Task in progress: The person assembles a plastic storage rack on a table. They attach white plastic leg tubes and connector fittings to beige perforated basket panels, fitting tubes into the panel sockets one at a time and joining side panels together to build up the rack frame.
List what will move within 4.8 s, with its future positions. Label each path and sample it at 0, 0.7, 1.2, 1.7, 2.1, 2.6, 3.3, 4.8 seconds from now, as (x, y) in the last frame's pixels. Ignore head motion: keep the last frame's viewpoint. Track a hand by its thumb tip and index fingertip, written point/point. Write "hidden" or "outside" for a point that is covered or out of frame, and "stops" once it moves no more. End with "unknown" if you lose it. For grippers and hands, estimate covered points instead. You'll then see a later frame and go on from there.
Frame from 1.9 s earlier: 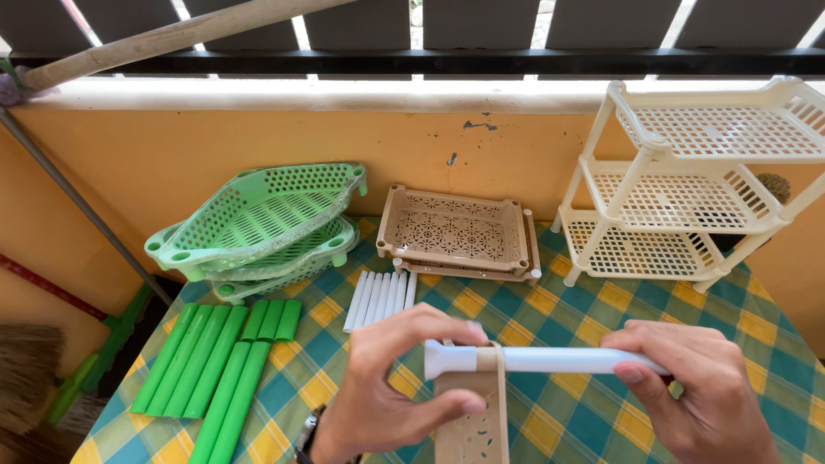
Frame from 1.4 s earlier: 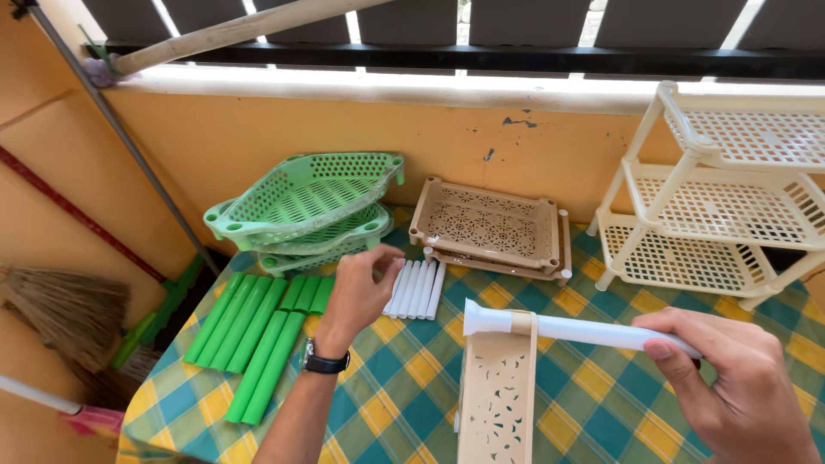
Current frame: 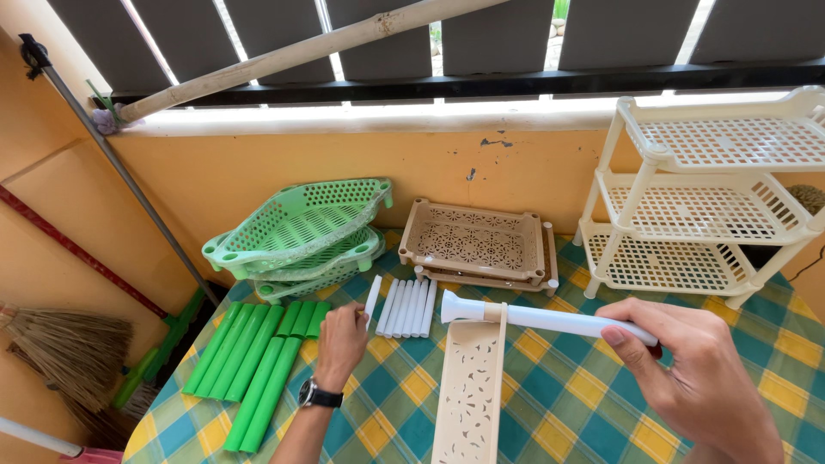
beige perforated basket panel: (469, 391) (476, 371) (473, 342) (468, 322) (471, 320) (466, 312) (453, 319) (446, 321)
white plastic leg tube: (580, 324) (572, 283) (553, 261) (516, 234) (523, 236) (514, 229) (516, 236) (506, 238)
white plastic leg tube: (371, 300) (467, 342) (482, 311) (481, 296) (498, 309) (644, 301) (623, 293) (538, 323)
left hand: (368, 309)/(367, 302) (453, 361)/(465, 341) (472, 331)/(485, 313) (471, 318)/(482, 301) (482, 329)/(490, 310) (480, 400)/(484, 344) (467, 332)/(460, 310) (463, 336)/(455, 312)
right hand: (600, 327)/(605, 318) (598, 283)/(592, 279) (577, 256)/(571, 256) (520, 317)/(523, 270) (488, 330)/(499, 297) (615, 318)/(633, 296) (622, 307)/(643, 291) (544, 343)/(541, 311)

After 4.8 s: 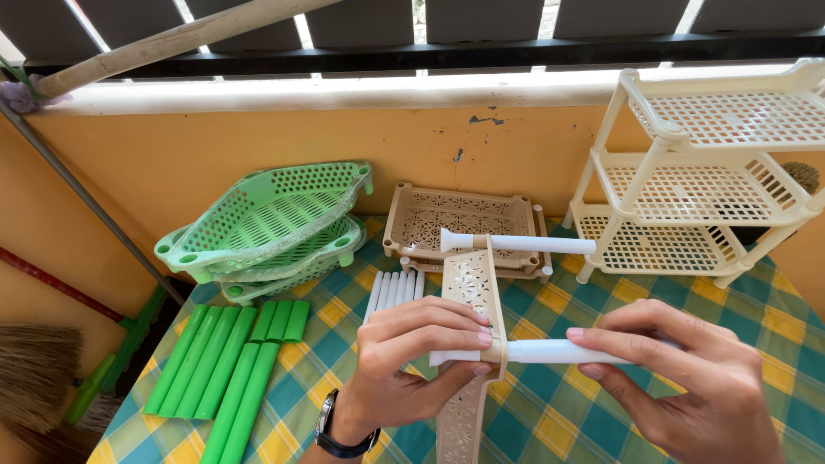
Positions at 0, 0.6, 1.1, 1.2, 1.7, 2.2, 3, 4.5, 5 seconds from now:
beige perforated basket panel: (469, 351) (476, 351) (468, 351) (463, 350) (463, 352) (469, 355) (469, 354) (468, 349) (484, 364)
white plastic leg tube: (586, 351) (586, 366) (591, 352) (586, 350) (587, 357) (595, 365) (595, 365) (595, 323) (612, 314)
left hand: (491, 368)/(483, 341) (500, 375)/(495, 351) (492, 368)/(482, 343) (487, 365)/(476, 337) (485, 368)/(477, 341) (495, 374)/(490, 349) (493, 372)/(488, 351) (491, 333)/(487, 309) (419, 279)/(417, 255)
right hand: (583, 366)/(580, 329) (587, 378)/(581, 341) (603, 380)/(608, 320) (613, 368)/(611, 318) (617, 373)/(612, 332) (626, 376)/(620, 337) (626, 371)/(622, 349) (618, 334)/(609, 302) (637, 321)/(623, 293)

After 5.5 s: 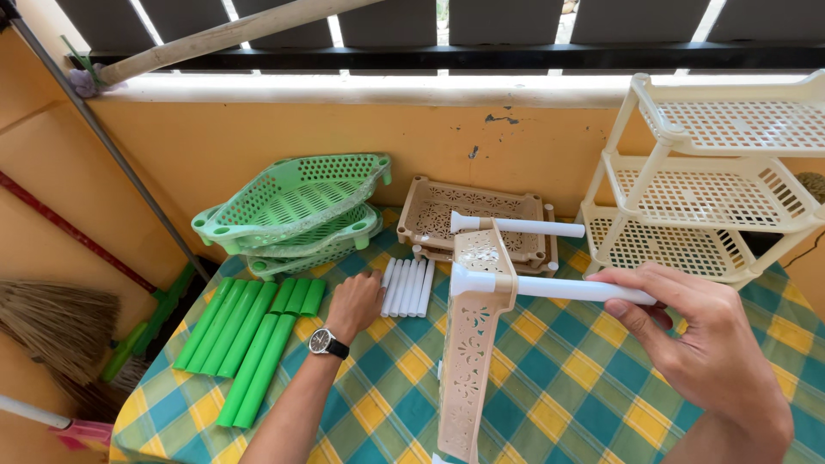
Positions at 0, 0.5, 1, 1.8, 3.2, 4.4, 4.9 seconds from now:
white plastic leg tube: (539, 227) (543, 228) (550, 229) (556, 232) hidden (541, 218) (550, 220)
white plastic leg tube: (586, 291) (588, 292) (591, 289) (584, 276) (572, 229) (572, 243) (574, 242)
white plastic leg tube: (387, 276) (391, 274) (385, 270) (448, 308) (539, 321) (674, 261) (665, 265)
left hand: (387, 285)/(379, 279) (385, 282)/(384, 276) (373, 285)/(378, 270) (449, 329)/(450, 297) (524, 332)/(525, 310) (533, 361)/(532, 341) (480, 449)/(473, 406)
right hand: (605, 302)/(599, 272) (609, 304)/(599, 274) (610, 303)/(603, 274) (606, 289)/(601, 264) (563, 343)/(567, 293) (610, 252)/(623, 210) (606, 254)/(604, 229)

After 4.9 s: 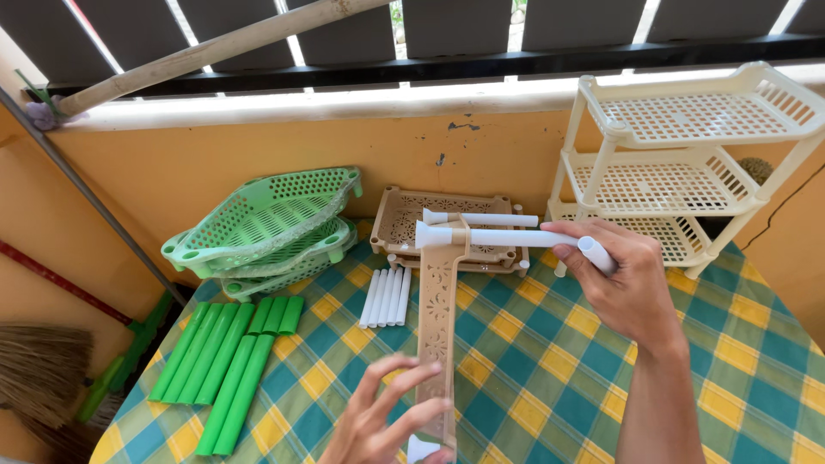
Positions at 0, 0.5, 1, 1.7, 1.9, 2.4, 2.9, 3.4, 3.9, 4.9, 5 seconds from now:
beige perforated basket panel: (438, 335) (438, 336) (454, 341) (447, 347) (445, 341) (445, 339) (420, 322) (414, 317) (417, 316) (429, 319) (430, 319)
white plastic leg tube: (499, 219) (496, 217) (520, 278) (508, 331) (502, 330) (499, 328) (471, 316) (464, 307) (463, 304) hidden hidden
white plastic leg tube: (523, 238) (520, 231) (541, 222) (514, 240) (509, 242) (508, 243) (477, 233) (468, 229) stops
white plastic leg tube: (597, 254) (590, 249) (604, 232) (557, 234) (551, 236) (548, 238) (578, 233) (515, 286) (497, 293) (507, 310) (511, 313)
left hand: (451, 448)/(441, 406) (420, 453)/(418, 442) outside/(428, 458) (414, 329)/(404, 303) (410, 309)/(410, 291) (405, 301)/(412, 289) (428, 289)/(413, 274) (424, 298)/(419, 272) (428, 302)/(422, 277) (443, 314)/(439, 291) (447, 318)/(443, 293)
right hand: (553, 248)/(549, 224) (547, 238)/(543, 215) (566, 226)/(562, 211) (536, 241)/(533, 242) (532, 243)/(529, 242) (529, 246)/(524, 240) (562, 239)/(580, 179) (511, 297)/(520, 268) (500, 302)/(497, 273) (516, 321)/(515, 294) (519, 325)/(518, 297)

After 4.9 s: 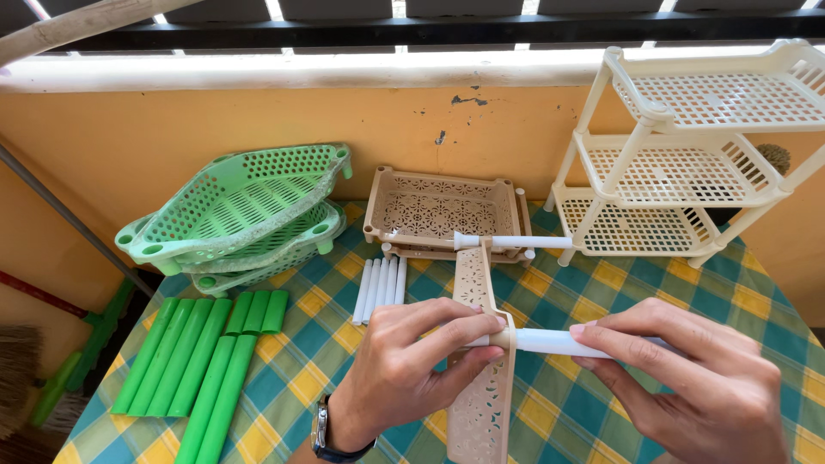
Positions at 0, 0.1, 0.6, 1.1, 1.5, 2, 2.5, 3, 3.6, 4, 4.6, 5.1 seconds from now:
beige perforated basket panel: (482, 358) (484, 358) (484, 360) (457, 353) (466, 350) (469, 352) (462, 353) (466, 353) (471, 350) (459, 353) (461, 356) (471, 344)
white plastic leg tube: (532, 241) (532, 242) (535, 245) (520, 240) (520, 239) (525, 244) (512, 240) (513, 239) (517, 243) (513, 239) (502, 231) (520, 236)
white plastic leg tube: (574, 343) (577, 345) (579, 349) (564, 330) (576, 338) (586, 349) (576, 334) (581, 341) (592, 353) (578, 317) (564, 320) (575, 285)
left hand: (498, 350)/(497, 324) (503, 355)/(503, 327) (505, 356)/(501, 332) (476, 335)/(468, 310) (486, 344)/(479, 319) (491, 347)/(484, 325) (483, 344)/(470, 319) (488, 346)/(481, 323) (496, 353)/(486, 329) (480, 323)/(469, 300) (457, 400)/(420, 319) (463, 438)/(462, 430)
right hand: (584, 354)/(588, 326) (585, 359)/(589, 328) (576, 364)/(581, 327) (589, 342)/(586, 303) (603, 351)/(600, 310) (601, 349)/(600, 322) (592, 343)/(595, 305) (606, 348)/(602, 317) (613, 351)/(609, 331) (599, 343)/(602, 290) (600, 326)/(590, 287) (605, 290)/(595, 260)

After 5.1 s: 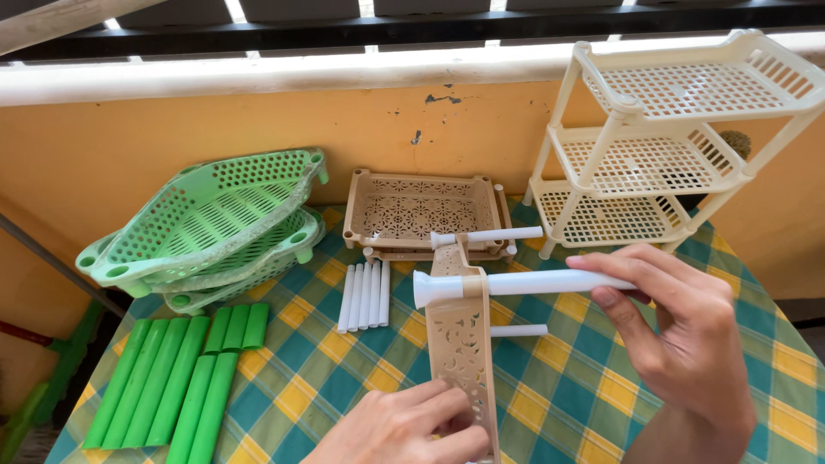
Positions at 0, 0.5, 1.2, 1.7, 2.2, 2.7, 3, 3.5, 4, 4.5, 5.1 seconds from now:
beige perforated basket panel: (462, 348) (472, 348) (473, 346) (485, 345) (483, 341) (482, 337) (481, 334) (476, 338) (472, 331) (469, 317) (471, 315)
white plastic leg tube: (518, 331) (524, 380) (535, 463) (543, 459) hidden hidden hidden hidden hidden (556, 460) (529, 447)
white plastic leg tube: (504, 235) (528, 346) (531, 343) (537, 340) (537, 345) (537, 341) (537, 340) (537, 344) (541, 358) (543, 337) (532, 328)
white plastic leg tube: (562, 281) (576, 252) (558, 234) (558, 233) (560, 229) (560, 228) (560, 229) (558, 233) (558, 230) (559, 211) (558, 205)
white plastic leg tube: (346, 299) (346, 299) (346, 299) (346, 299) (346, 299) (301, 327) (291, 325) (347, 454) outside (523, 434) (536, 405)
left hand: (459, 444)/(458, 436) (471, 449)/(462, 444) (461, 420)/(485, 402) (393, 323)/(394, 303) (346, 283)/(338, 270) (345, 288)/(339, 280) (346, 287)/(337, 275) outside/(375, 429) outside/(516, 451) (508, 432)/(515, 396) (510, 406)/(510, 365)
right hand: (592, 283)/(580, 254) (606, 254)/(595, 232) (586, 232)/(571, 219) (582, 236)/(568, 219) (584, 233)/(571, 216) (584, 231)/(571, 215) (584, 232)/(571, 216) (584, 233)/(571, 220) (580, 232)/(570, 216) (563, 240)/(590, 177) (493, 427)/(513, 373)

